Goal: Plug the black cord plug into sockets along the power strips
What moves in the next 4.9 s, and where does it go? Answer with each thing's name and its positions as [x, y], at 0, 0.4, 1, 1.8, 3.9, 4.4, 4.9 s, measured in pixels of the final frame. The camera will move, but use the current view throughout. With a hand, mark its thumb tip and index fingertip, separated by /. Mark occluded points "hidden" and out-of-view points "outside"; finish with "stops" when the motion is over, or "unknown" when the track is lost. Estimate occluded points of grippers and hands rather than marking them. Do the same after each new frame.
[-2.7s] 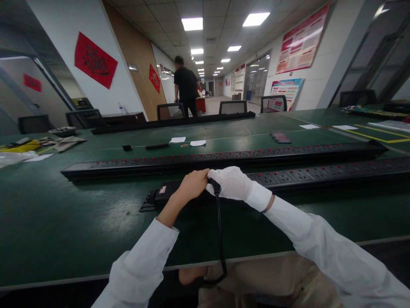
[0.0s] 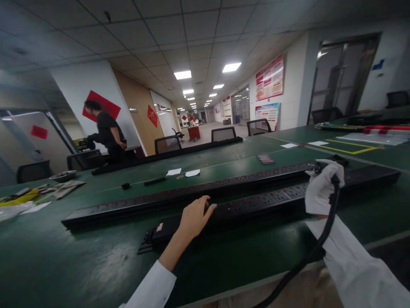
black plug with cord: hidden [335, 184] [308, 183] [244, 165] [336, 177] [293, 190] [267, 206]
long black power strip with label: [264, 203] [270, 203] [233, 180] [198, 181] [174, 187] stops
long black power strip with red indicators: [211, 188] [211, 188] [211, 188] [211, 188] [193, 203] [174, 237] [157, 235]
left hand: [216, 205]/[213, 198] [243, 224]/[225, 205] [177, 189]/[173, 176] [155, 190]/[156, 181] [198, 207]/[192, 196] unknown

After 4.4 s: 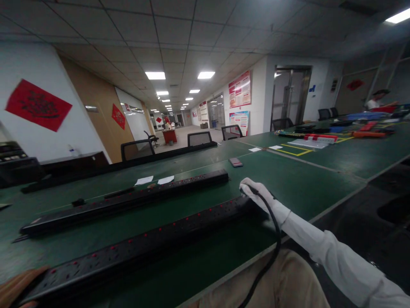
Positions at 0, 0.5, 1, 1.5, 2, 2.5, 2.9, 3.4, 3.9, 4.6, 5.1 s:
black plug with cord: [252, 189] [233, 205] [234, 208] [201, 215] [204, 214] stops
long black power strip with red indicators: [138, 251] [117, 255] [116, 255] [106, 256] [100, 256] [98, 260] stops
right hand: [244, 187]/[242, 190] [226, 202]/[228, 203] [227, 202]/[228, 203] [195, 213]/[200, 210] stops

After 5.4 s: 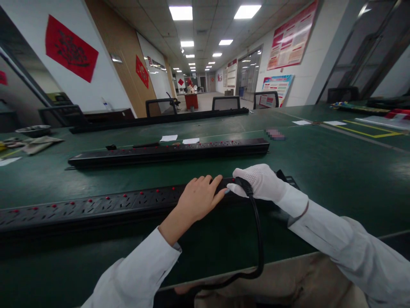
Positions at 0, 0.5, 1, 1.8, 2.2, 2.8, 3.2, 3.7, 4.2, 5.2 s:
black plug with cord: [244, 186] [244, 185] [244, 186] [244, 185] [244, 186] [245, 186] [244, 185] [245, 186] [245, 185] [261, 183]
left hand: [226, 189]/[222, 176] [227, 191]/[222, 176] [227, 191]/[222, 176] [224, 190]/[222, 176] [224, 190]/[223, 176] [227, 193]/[222, 177] [228, 193]/[218, 176] [230, 200]/[220, 175] [231, 196]/[216, 176] [236, 201]/[228, 176]
right hand: [233, 185]/[240, 180] [232, 187]/[241, 181] [232, 187]/[241, 181] [232, 185]/[239, 180] [233, 186]/[239, 180] [233, 184]/[239, 180] [233, 184]/[240, 180] [234, 184]/[240, 179] [235, 183]/[240, 181] [251, 179]/[253, 178]

